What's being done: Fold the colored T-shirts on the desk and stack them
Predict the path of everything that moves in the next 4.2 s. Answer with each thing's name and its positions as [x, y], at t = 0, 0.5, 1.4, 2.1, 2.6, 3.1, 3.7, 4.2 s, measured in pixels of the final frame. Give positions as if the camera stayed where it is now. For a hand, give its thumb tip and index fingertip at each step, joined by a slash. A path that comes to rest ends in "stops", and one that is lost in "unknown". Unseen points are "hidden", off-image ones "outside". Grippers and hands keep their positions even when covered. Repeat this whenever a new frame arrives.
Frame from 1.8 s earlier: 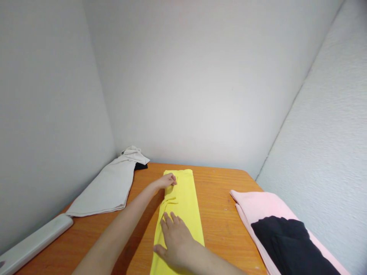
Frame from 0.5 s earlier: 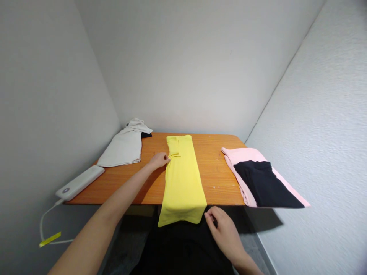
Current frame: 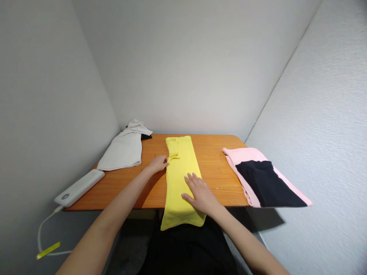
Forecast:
yellow T-shirt: [182, 177] [183, 176] [184, 181] [189, 187] [184, 177] [186, 179] [189, 180] [193, 182]
left hand: [170, 164]/[167, 163] [176, 176]/[177, 166] [164, 209]/[180, 202] [172, 182]/[170, 181] [168, 162]/[167, 163] [182, 163]/[181, 154] [169, 155]/[166, 153] [187, 160]/[184, 159]
right hand: [184, 194]/[186, 178] [184, 196]/[190, 175] [208, 203]/[194, 199] [211, 181]/[208, 187] [199, 165]/[201, 166] [186, 166]/[191, 155] [205, 170]/[207, 172] [216, 193]/[217, 195]

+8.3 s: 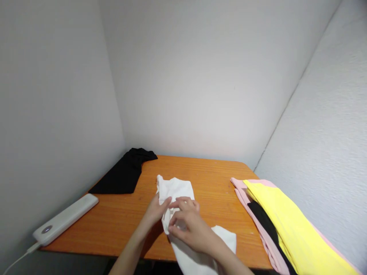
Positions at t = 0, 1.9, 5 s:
white T-shirt: [192, 233] [197, 217] [195, 213]
left hand: [171, 196]/[171, 196] [159, 155]/[154, 140] [254, 254]/[260, 249]
right hand: [176, 213]/[176, 209] [229, 156]/[235, 140] [236, 160]/[235, 158]

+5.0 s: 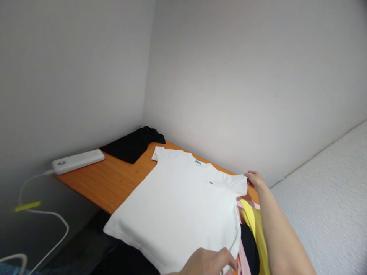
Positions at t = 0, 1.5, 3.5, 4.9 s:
white T-shirt: [181, 206] [159, 205] [171, 200] [176, 193]
right hand: [244, 175]/[243, 173] [167, 149]/[168, 147] [180, 167]/[186, 163] [196, 162]/[193, 162]

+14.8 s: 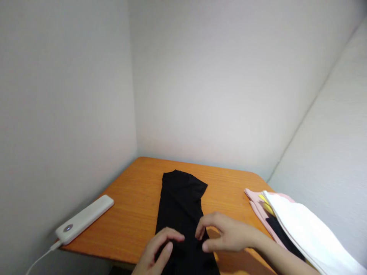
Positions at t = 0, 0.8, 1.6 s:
black T-shirt with logo: [182, 218] [203, 253] outside
left hand: [174, 244]/[183, 244] [199, 216]/[198, 215] [137, 206]/[143, 199]
right hand: [206, 246]/[199, 240] [208, 219]/[212, 219] [319, 217]/[311, 212]

